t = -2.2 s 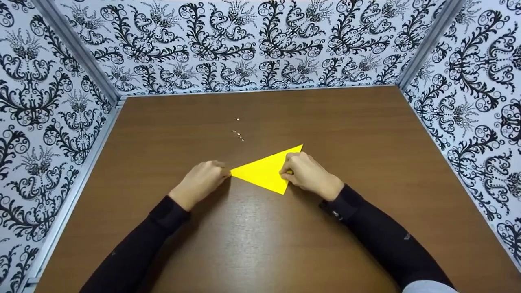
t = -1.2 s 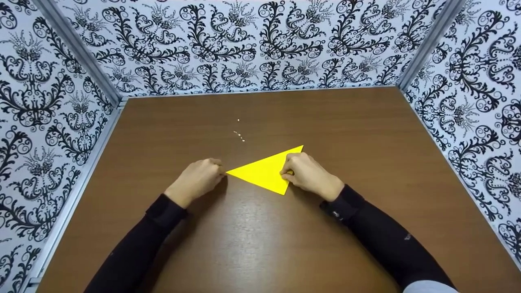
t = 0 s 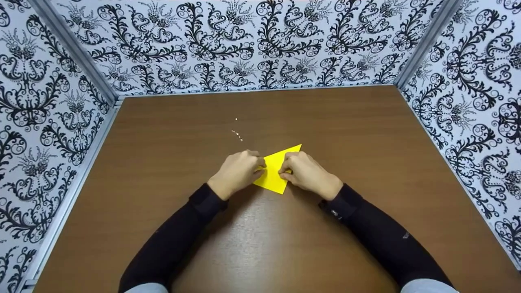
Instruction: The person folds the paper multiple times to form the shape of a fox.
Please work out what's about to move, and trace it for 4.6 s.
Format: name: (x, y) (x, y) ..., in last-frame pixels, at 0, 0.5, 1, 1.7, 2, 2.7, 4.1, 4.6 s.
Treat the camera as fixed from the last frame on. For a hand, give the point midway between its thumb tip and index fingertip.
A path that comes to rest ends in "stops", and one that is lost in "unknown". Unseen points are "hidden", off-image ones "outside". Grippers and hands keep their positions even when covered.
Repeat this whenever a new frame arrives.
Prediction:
yellow origami paper: (270, 170) (270, 169) (271, 170) (271, 170) (270, 170) (270, 169) (261, 138) (266, 141)
left hand: (265, 173) (265, 176) (266, 176) (266, 176) (266, 176) (264, 176) (264, 132) (268, 133)
right hand: (282, 177) (281, 176) (288, 159) (295, 153) (296, 149) (299, 144) (306, 124) (286, 124)

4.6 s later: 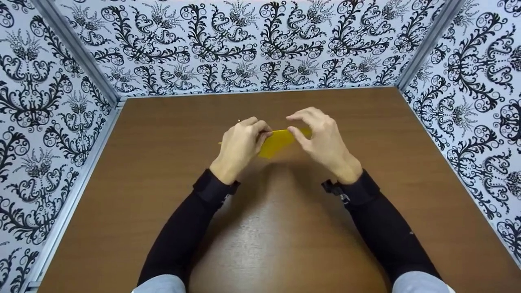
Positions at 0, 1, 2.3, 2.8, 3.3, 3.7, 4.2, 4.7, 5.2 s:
yellow origami paper: (270, 142) (276, 145) (259, 135) (256, 133) (267, 142) (271, 145) (274, 149) (277, 145) (283, 139)
left hand: (272, 134) (277, 138) (259, 130) (255, 129) (268, 137) (274, 139) (277, 141) (268, 137) (253, 128)
right hand: (290, 125) (283, 137) (307, 122) (316, 117) (290, 130) (283, 138) (282, 142) (287, 139) (297, 132)

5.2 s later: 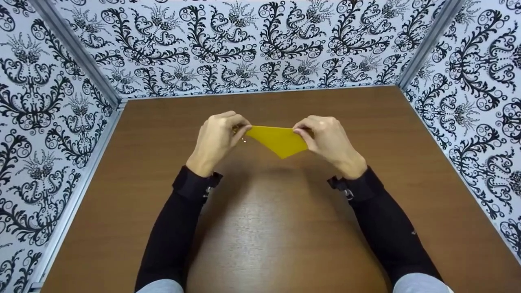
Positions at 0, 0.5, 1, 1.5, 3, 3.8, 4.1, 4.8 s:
yellow origami paper: (282, 139) (285, 136) (285, 139) (283, 148) (277, 166) stops
left hand: (252, 129) (243, 124) (236, 120) (248, 128) (263, 157) (260, 158) stops
right hand: (296, 133) (301, 129) (300, 131) (294, 139) (288, 153) (289, 167) stops

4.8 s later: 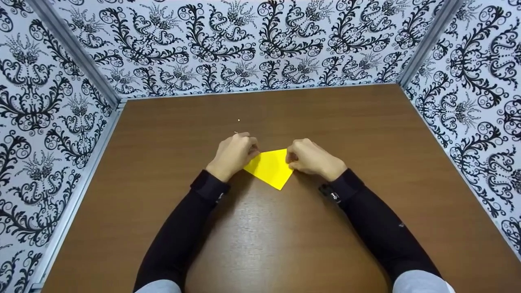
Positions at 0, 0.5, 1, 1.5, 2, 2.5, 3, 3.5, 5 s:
left hand: (259, 154) (261, 168) stops
right hand: (289, 166) (290, 167) (291, 167) (284, 181) (280, 188) (281, 188) (281, 186) (279, 180) (277, 168)

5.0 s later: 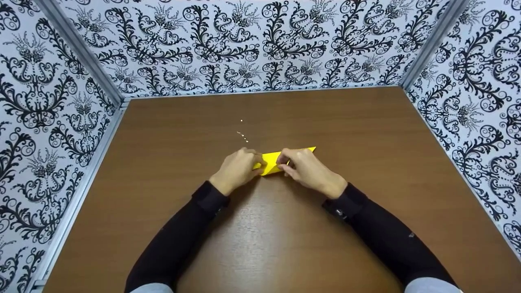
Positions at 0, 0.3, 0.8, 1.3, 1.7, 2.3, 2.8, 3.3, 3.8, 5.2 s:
right hand: (279, 168) (280, 167) (279, 160) (278, 156) stops

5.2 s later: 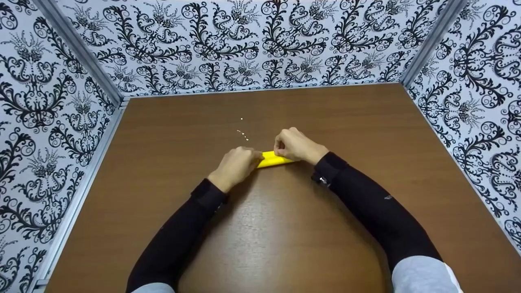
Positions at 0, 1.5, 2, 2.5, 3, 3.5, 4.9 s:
left hand: (263, 163) (275, 166) (276, 168) (276, 167) (274, 168) (265, 170) (271, 165)

